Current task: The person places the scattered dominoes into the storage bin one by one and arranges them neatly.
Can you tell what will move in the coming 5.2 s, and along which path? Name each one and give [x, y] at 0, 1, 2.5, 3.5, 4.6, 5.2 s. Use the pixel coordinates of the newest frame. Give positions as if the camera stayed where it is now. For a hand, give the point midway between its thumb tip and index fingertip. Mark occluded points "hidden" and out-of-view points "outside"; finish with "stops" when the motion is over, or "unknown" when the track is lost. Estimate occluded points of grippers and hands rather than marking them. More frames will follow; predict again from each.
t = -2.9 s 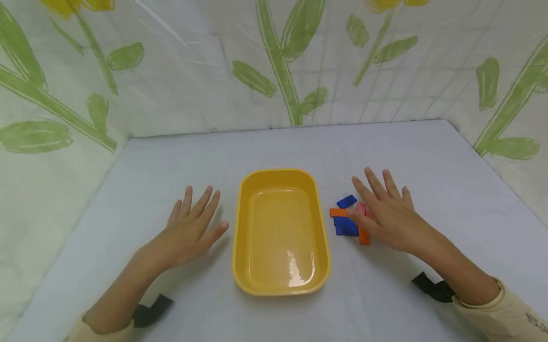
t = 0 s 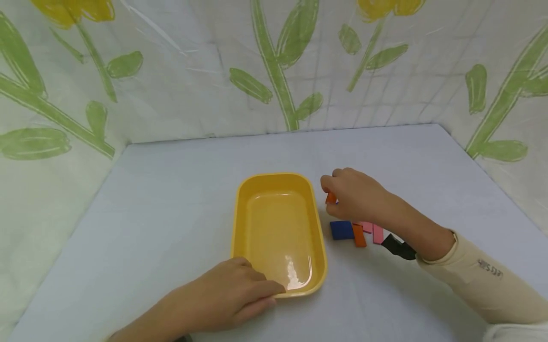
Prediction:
orange domino: [330, 199] [296, 209] [282, 219] [259, 210] [254, 209] [254, 210]
right hand: [328, 202] [294, 212] [284, 235] [271, 235] [261, 233] [295, 236]

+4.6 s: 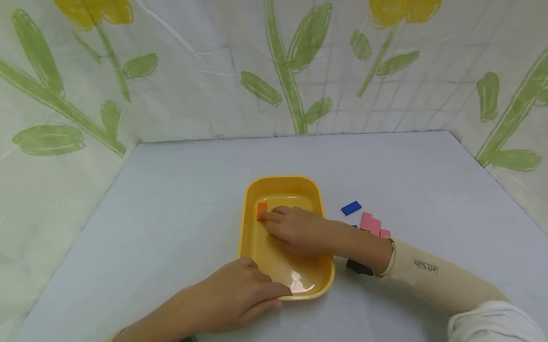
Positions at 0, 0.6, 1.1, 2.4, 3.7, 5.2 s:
orange domino: hidden hidden hidden [366, 243] [324, 214] [296, 234]
right hand: [268, 235] [302, 240] [335, 233] [357, 247] [316, 220] [289, 239]

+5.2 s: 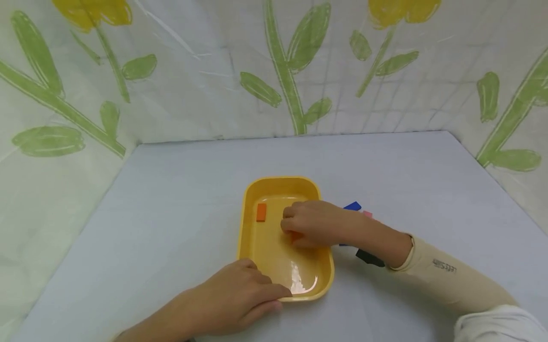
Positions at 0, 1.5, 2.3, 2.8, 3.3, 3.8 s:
orange domino: [295, 235] [271, 212] stops
right hand: [289, 240] [274, 250] [272, 245] [306, 218] [340, 215] [346, 216]

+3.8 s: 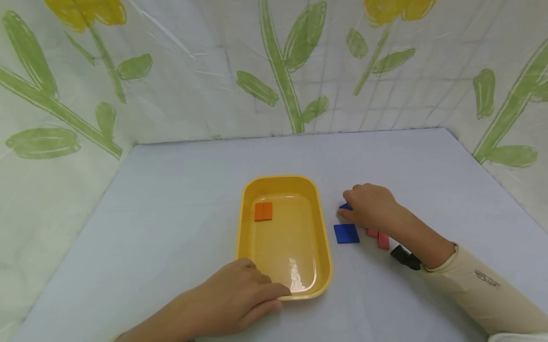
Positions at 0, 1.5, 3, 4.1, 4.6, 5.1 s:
blue domino: [346, 206] [323, 198] [290, 226] [278, 211] stops
right hand: [344, 214] [317, 201] [287, 229] [285, 241] [282, 239] [290, 226]

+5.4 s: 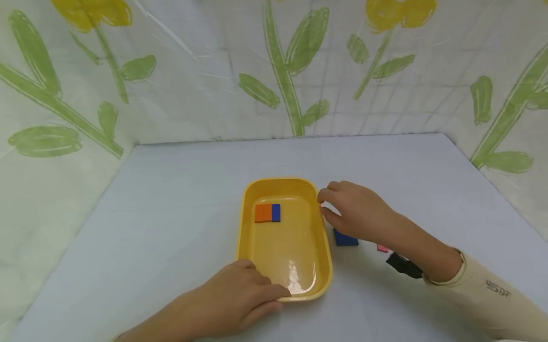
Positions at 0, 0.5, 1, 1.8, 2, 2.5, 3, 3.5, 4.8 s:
blue domino: [352, 240] [347, 238] [343, 235] [348, 234] [347, 231] [343, 222] [334, 221] [320, 222] [291, 221]
right hand: [318, 211] [337, 234] [336, 239] [340, 237] [341, 235] [338, 228] [331, 228] [318, 231] [290, 225]

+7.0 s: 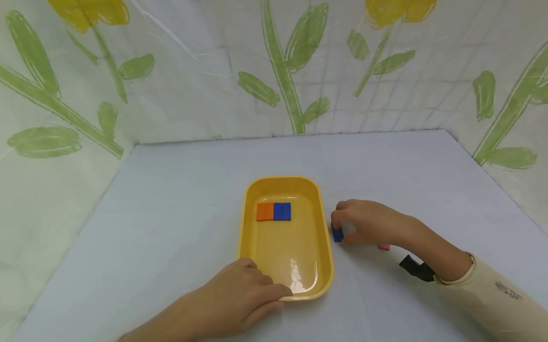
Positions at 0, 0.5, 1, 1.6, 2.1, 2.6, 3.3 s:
blue domino: [337, 233] [337, 234] [336, 220] [324, 204] [313, 207] [305, 213] [298, 215]
right hand: [337, 239] [337, 241] [334, 227] [320, 210] [307, 212] [302, 218] [292, 216]

